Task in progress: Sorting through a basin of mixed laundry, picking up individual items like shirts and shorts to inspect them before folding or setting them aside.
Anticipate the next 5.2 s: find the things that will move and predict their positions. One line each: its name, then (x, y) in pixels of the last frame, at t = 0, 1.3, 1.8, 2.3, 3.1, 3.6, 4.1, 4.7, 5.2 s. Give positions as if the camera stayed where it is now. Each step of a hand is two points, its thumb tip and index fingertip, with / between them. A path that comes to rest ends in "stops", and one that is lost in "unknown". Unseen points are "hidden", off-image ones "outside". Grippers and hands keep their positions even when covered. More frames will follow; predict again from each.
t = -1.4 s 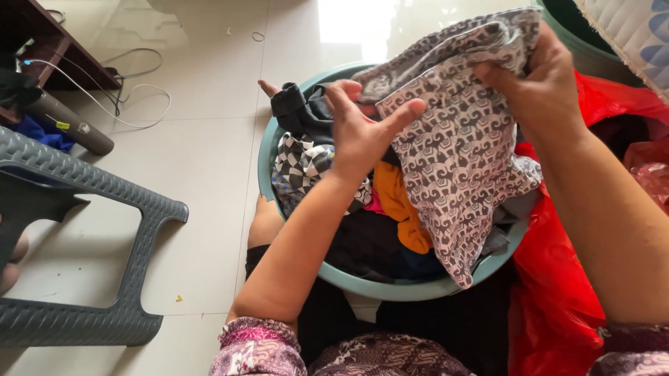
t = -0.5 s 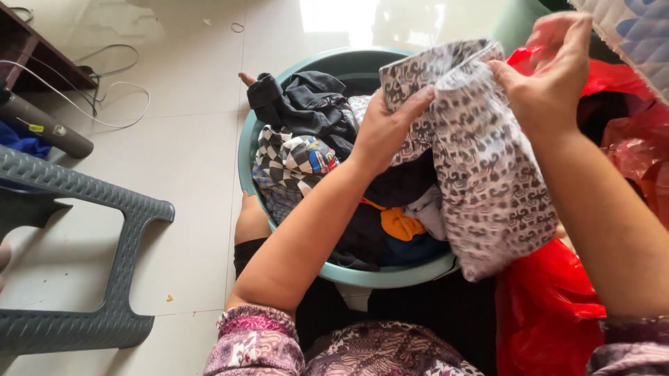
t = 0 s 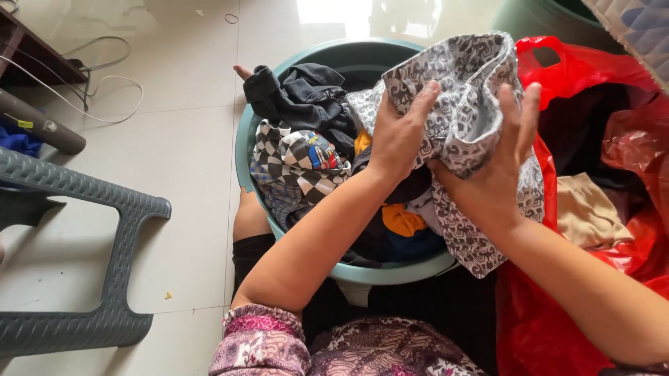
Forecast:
white and grey elephant-print shorts: (473, 136) (466, 95) (606, 72) (425, 134) (424, 142) (420, 141) (424, 132) (417, 121) (409, 115)
left hand: (434, 92)/(434, 86) outside (468, 28)/outside (317, 133)/(319, 125) (413, 127)/(394, 88) (429, 166)/(403, 100) (422, 159)/(402, 96) (461, 205)/(453, 140) (443, 190)/(439, 178)
right hand: (434, 164)/(500, 91) (642, 65)/outside unknown

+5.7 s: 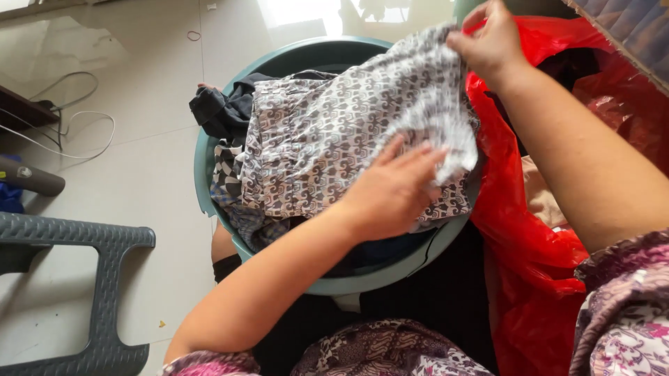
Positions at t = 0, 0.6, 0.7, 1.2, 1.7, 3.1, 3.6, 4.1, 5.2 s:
white and grey elephant-print shorts: (361, 131) (349, 151) (344, 148) (360, 152) (377, 152) (375, 149) (386, 159) (362, 172) (350, 164)
left hand: (433, 189)/(436, 155) (438, 237)/(431, 223) (407, 185)/(408, 171) (331, 134)/(321, 104) (403, 173)/(381, 120) (417, 191)/(394, 135) (391, 116)/(370, 103) (360, 100)/(387, 84) (406, 195)/(400, 171)
right hand: (455, 36)/(469, 23) (388, 109)/(392, 77) (389, 111)/(395, 76) (402, 142)/(401, 113) (455, 192)/(468, 160) (440, 89)/(449, 51) (464, 86)/(464, 56) (435, 161)/(420, 108) (439, 169)/(448, 139)

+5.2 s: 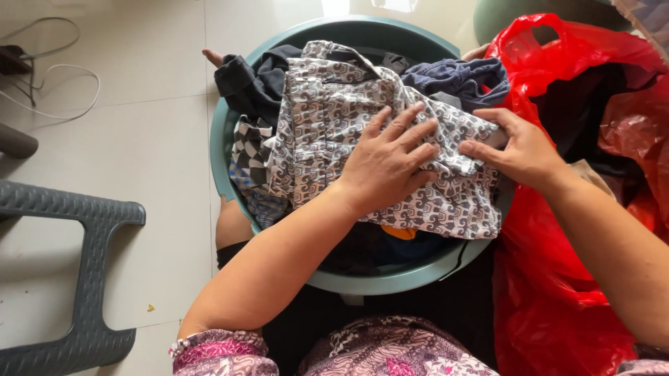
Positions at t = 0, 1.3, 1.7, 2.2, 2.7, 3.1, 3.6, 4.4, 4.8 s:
white and grey elephant-print shorts: (376, 141) (401, 140) (395, 137) (396, 133) (369, 134) (368, 133) (356, 127) (342, 138) (309, 93)
left hand: (435, 174)/(431, 150) (432, 166)/(427, 160) (445, 208)/(438, 143) (455, 273)/(455, 160) (423, 185)/(411, 98) (401, 158)/(392, 80) (426, 186)/(407, 98) (382, 151)/(340, 109) (255, 112)/(247, 42)
right hand: (467, 151)/(476, 122) (506, 186)/(497, 146) (552, 169)/(518, 127) (560, 192)/(510, 127) (490, 164)/(452, 103) (393, 205)/(415, 117) (381, 191)/(414, 99) (387, 161)/(382, 94) (387, 153)/(399, 62)

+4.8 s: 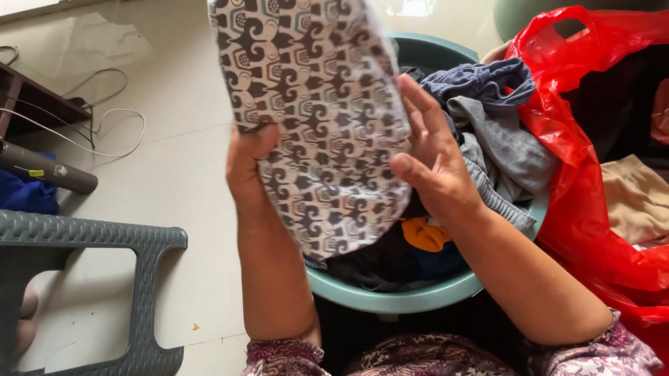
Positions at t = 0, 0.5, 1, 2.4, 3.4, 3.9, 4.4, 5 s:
white and grey elephant-print shorts: (319, 120) (426, 109) (448, 113) (518, 118) outside outside (646, 161) (616, 200)
black silky garment: (441, 146) (441, 146) (441, 146) (441, 146) (441, 146) (441, 146) (441, 146) (391, 184)
left hand: (272, 140)/(262, 80) (370, 104)/(386, 72) (403, 117)/(407, 56) (372, 85)/(400, 58) (457, 140)/(468, 121) (447, 132)/(457, 115) (306, 64)/(316, 56) (270, 85)/(277, 76)
right hand: (393, 169)/(399, 84) (476, 122)/(452, 82) (458, 142)/(465, 89) (559, 111)/(542, 75) outside outside (645, 108)/(666, 85) (368, 192)/(354, 166)

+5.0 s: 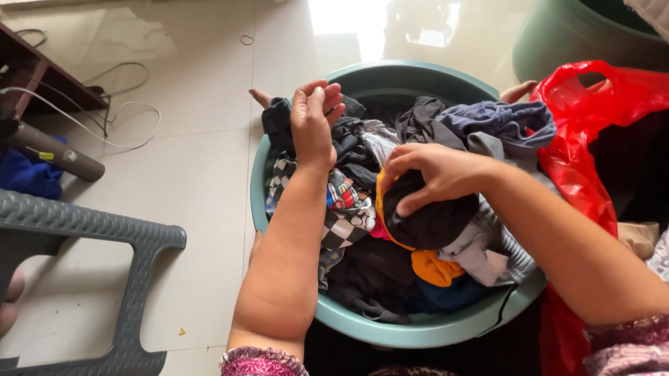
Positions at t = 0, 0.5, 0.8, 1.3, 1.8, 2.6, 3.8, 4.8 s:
black silky garment: (429, 204) (446, 141) (399, 112) (403, 92) (401, 105) (418, 95) (442, 92) (423, 106)
left hand: (317, 90)/(325, 82) (436, 157)/(427, 119) (351, 88)/(363, 80) (335, 77)/(344, 65) (373, 101)/(368, 79) (385, 112)/(359, 65) (383, 98)/(357, 81) (380, 95)/(393, 89)
right hand: (403, 209)/(390, 181) (432, 79)/(432, 74) (452, 110)/(437, 81) (472, 75)/(472, 69) (445, 114)/(439, 81) (489, 78)/(485, 61) (508, 67)/(493, 57) (473, 91)/(466, 71)

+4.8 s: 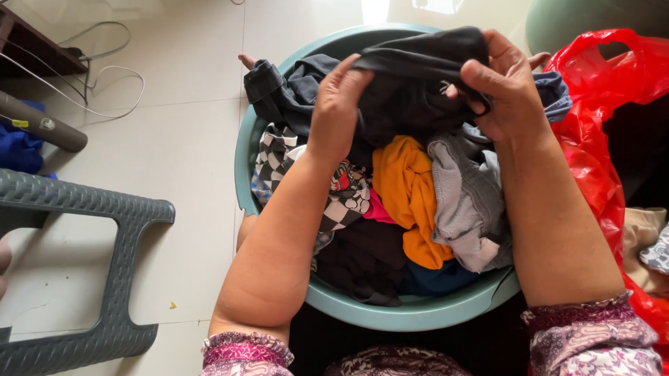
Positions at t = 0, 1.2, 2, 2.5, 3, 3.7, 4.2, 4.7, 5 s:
black silky garment: (418, 84) (409, 89) (424, 111) (418, 114) (411, 102) (421, 88) (437, 73) (385, 79) (386, 87)
left hand: (366, 72)/(381, 66) (336, 59)/(356, 56) (389, 105)/(395, 93) (376, 92)/(394, 80) (364, 81)/(343, 94) (343, 62)/(327, 61) (408, 89)/(414, 80) (272, 52)/(309, 32) (274, 51)/(316, 31)
right hand: (469, 68)/(462, 45) (483, 55)/(472, 59) (466, 64)/(440, 73) (466, 60)/(447, 73) (491, 87)/(483, 74) (517, 42)/(507, 25) (503, 67)/outside (457, 74)/(447, 54) (469, 59)/(481, 36)

